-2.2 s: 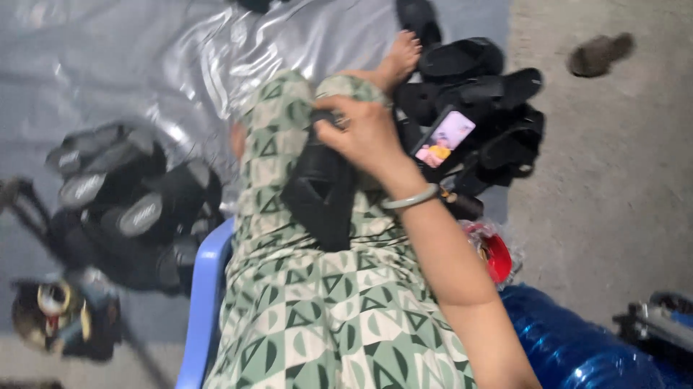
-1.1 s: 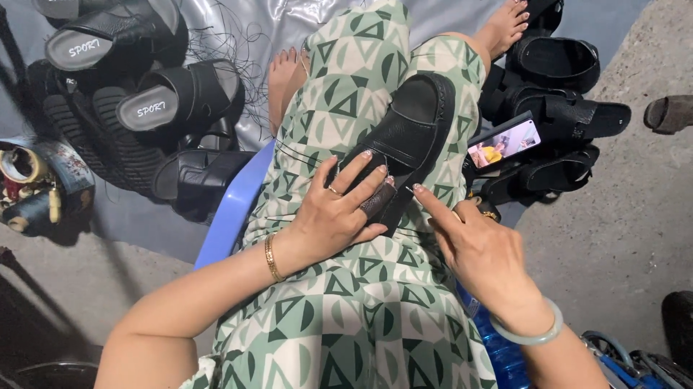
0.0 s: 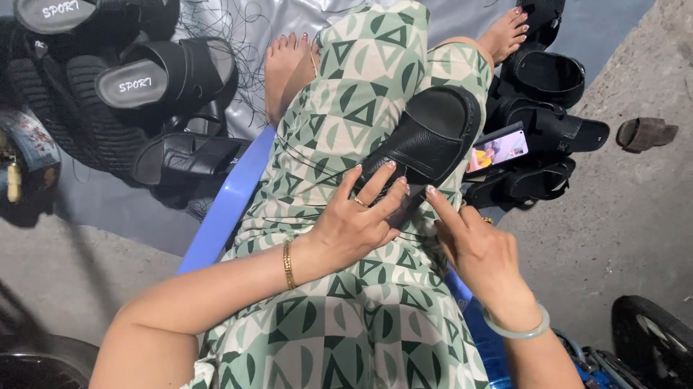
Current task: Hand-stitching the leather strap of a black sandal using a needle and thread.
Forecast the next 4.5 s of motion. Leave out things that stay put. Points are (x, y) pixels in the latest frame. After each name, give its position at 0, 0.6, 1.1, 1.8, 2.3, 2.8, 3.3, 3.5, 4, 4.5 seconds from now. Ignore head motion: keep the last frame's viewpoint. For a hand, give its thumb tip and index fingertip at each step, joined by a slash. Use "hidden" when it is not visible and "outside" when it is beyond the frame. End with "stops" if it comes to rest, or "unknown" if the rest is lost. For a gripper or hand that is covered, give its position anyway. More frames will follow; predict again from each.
black leather sandal: (422, 149) (420, 148) (418, 145) (438, 156) (434, 158) (429, 154) (427, 155) (420, 160) (420, 160) (431, 159)
wooden-handled stitching awl: (460, 219) (446, 210) (441, 209) (452, 221) (452, 223) (465, 226) (466, 258) (478, 236) (465, 217) (530, 238)
black stitching thread: (309, 160) (309, 160) (309, 160) (329, 161) (389, 188) (397, 188) (424, 240) (358, 125) (393, 176) (405, 174)
left hand: (399, 225)/(390, 202) (394, 224)/(391, 197) (396, 225)/(393, 195) (411, 202)/(403, 203) (400, 183)/(388, 186) (398, 203)/(383, 195) (379, 193)/(370, 192) (345, 150)/(330, 130) (352, 204)/(326, 199) (393, 202)/(402, 175)
right hand: (442, 223)/(430, 190) (428, 218)/(421, 181) (427, 217)/(419, 183) (433, 220)/(447, 182) (429, 214)/(453, 177) (466, 227)/(453, 183) (467, 263)/(453, 244) (458, 234)/(453, 229) (449, 205)/(440, 216) (518, 235)/(531, 204)

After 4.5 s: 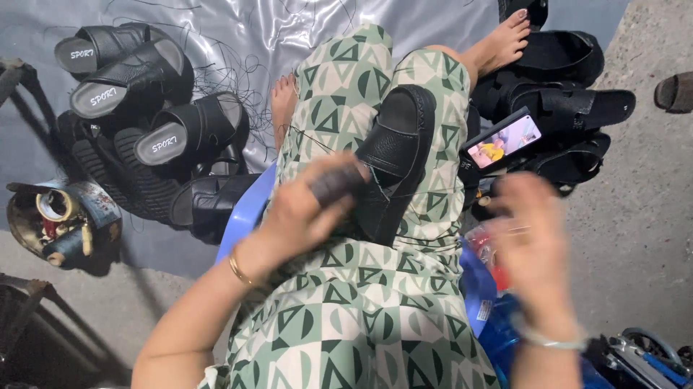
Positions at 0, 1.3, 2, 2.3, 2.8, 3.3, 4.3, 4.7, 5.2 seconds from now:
wooden-handled stitching awl: (514, 221) (455, 222) (505, 233) (533, 206) (448, 212) (450, 212) (435, 203) (432, 201) (433, 212)
black stitching thread: (374, 178) (355, 158) (380, 190) (371, 175) (300, 170) (300, 170) (300, 170) (300, 170) (315, 174)
left hand: (357, 205)/(361, 179) (296, 24)/(301, 47) (386, 154)/(393, 147) (240, 143)/(244, 134) (383, 215)/(376, 192) (384, 213)/(358, 215) (381, 214)/(379, 194) (381, 214)/(379, 196) (386, 201)/(379, 201)
right hand: (503, 221)/(507, 187) (439, 209)/(449, 225) (510, 227)/(497, 247) (498, 210)/(498, 189) (440, 222)/(414, 192) (440, 220)/(413, 190) (427, 208)/(406, 171) (422, 207)/(408, 172) (414, 212)/(420, 166)

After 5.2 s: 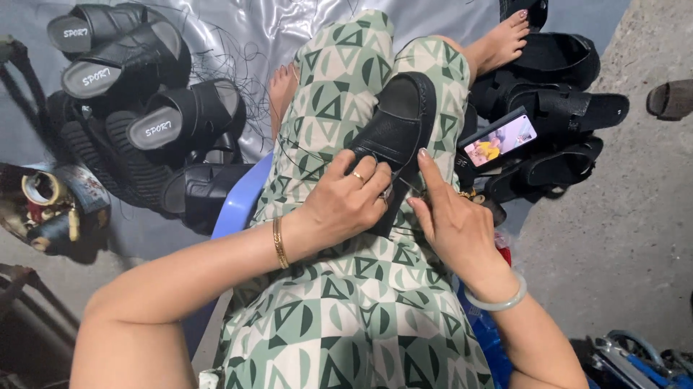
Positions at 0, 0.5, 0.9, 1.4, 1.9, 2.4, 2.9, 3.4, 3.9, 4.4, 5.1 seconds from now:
wooden-handled stitching awl: (431, 199) (431, 199) (437, 201) (479, 228) (468, 197) (439, 196) (440, 204) (441, 219) (511, 190) (438, 226) (455, 201)
black stitching thread: (314, 157) (387, 179) (390, 179) (421, 217) (347, 162) (373, 166) (377, 165) (413, 200) (380, 173) (365, 147) (295, 160)
left hand: (385, 186)/(378, 186) (380, 175)/(362, 186) (388, 180)/(382, 173) (373, 179)/(356, 186) (198, 23)/(203, 29) (322, 182)/(322, 169) (397, 228)/(400, 232) (396, 231)/(403, 232) (319, 140)/(328, 151) (291, 14)/(289, 51) (156, 96)/(154, 86)
right hand: (412, 199)/(420, 152) (412, 197)/(426, 149) (423, 201)/(426, 151) (468, 240)/(453, 216) (449, 202)/(453, 182) (411, 182)/(408, 193) (432, 183)/(415, 192) (425, 217)/(405, 188) (491, 188)/(497, 163) (463, 179)/(463, 205) (447, 211)/(422, 175)

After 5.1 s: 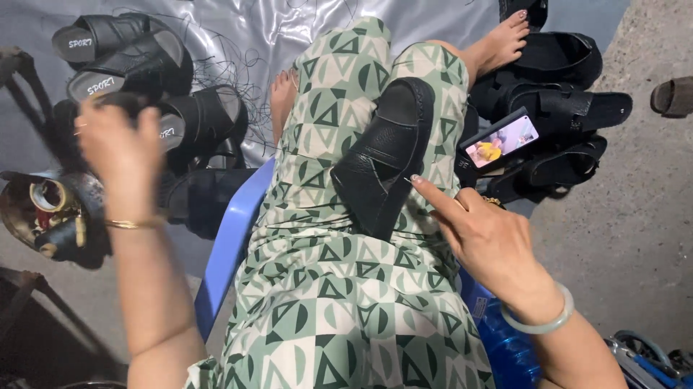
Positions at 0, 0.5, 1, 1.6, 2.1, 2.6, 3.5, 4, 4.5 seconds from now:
wooden-handled stitching awl: (455, 205) (451, 203) (449, 200) (428, 202) (438, 206) (439, 199) (460, 243) (450, 198) (645, 210)
black stitching thread: (374, 168) (374, 168) (374, 168) (374, 168) (374, 168) (382, 181) (419, 235) (384, 179) (488, 202)
left hand: (158, 106)/(155, 97) (384, 219)/(394, 124) (394, 214)/(399, 124) (392, 213)/(397, 128) (390, 215)/(386, 205) (384, 173)/(375, 177) (362, 185)/(344, 186) (338, 191)/(329, 191) (324, 175)/(310, 158)
right hand: (447, 215)/(422, 180) (444, 212)/(418, 181) (435, 215)/(417, 178) (417, 204)/(411, 184) (419, 206)/(429, 153) (414, 199)/(424, 149) (462, 246)/(449, 228) (423, 188)/(415, 191) (611, 195)/(643, 177)

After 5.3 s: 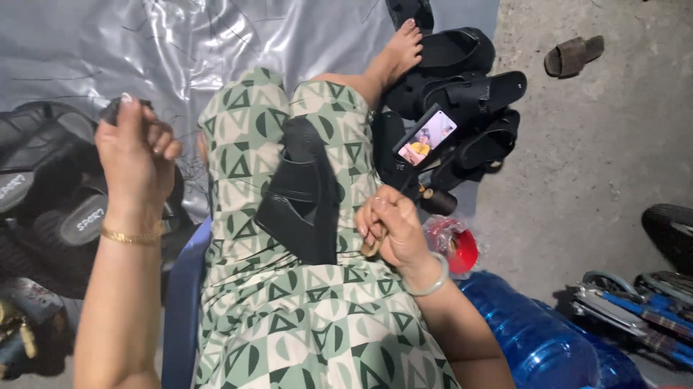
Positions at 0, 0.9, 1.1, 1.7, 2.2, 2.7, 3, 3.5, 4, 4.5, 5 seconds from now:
wooden-handled stitching awl: (372, 244) (371, 220) (374, 217) (355, 221) (373, 232) (373, 232) (373, 232) (363, 224) (360, 224) (412, 241) (363, 222)
black stitching thread: (292, 202) (201, 216) (201, 216) (201, 216) (201, 216) (214, 218) (292, 226) (301, 222) (306, 225) (357, 240) (302, 223)
left hand: (138, 99)/(155, 120) (309, 248)/(269, 165) (322, 247)/(295, 164) (324, 236)/(299, 163) (311, 219)/(288, 212) (302, 254)/(294, 247) (288, 229)/(292, 226) (298, 219)/(295, 220) (300, 227)/(293, 227) (301, 217)/(283, 232) (266, 239)/(241, 232)
right hand: (373, 199)/(376, 220) (366, 230)/(335, 205) (368, 227)/(337, 204) (345, 225)/(331, 207) (385, 131)/(377, 126) (366, 114)/(360, 116) (366, 128)/(360, 125) (353, 225)/(339, 198) (350, 228)/(327, 202) (410, 261)/(399, 237) (343, 214)/(347, 210)

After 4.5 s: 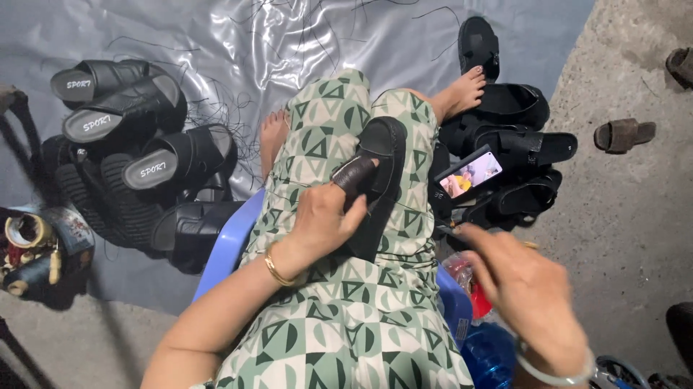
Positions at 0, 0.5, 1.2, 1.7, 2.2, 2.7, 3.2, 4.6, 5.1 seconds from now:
wooden-handled stitching awl: (471, 238) (421, 215) (635, 217) (437, 214) (442, 232) (495, 198) (436, 211) (411, 209) (415, 211)
black stitching thread: (417, 227) (365, 203) (492, 194) (369, 191) (360, 178) (360, 190) (362, 196) (362, 196) (300, 187)
left hand: (362, 199)/(342, 209) (329, 210)/(308, 198) (319, 196)/(318, 164) (309, 192)/(307, 202) (256, 58)/(257, 80) (279, 154)/(283, 149) (370, 230)/(363, 138) (387, 218)/(384, 142) (355, 203)/(344, 212)
right hand: (461, 258)/(454, 235) (400, 206)/(404, 203) (606, 206)/(626, 195) (413, 209)/(412, 207) (458, 194)/(462, 219) (460, 205)/(463, 181) (434, 225)/(405, 191) (402, 210)/(393, 196) (404, 214)/(400, 178)

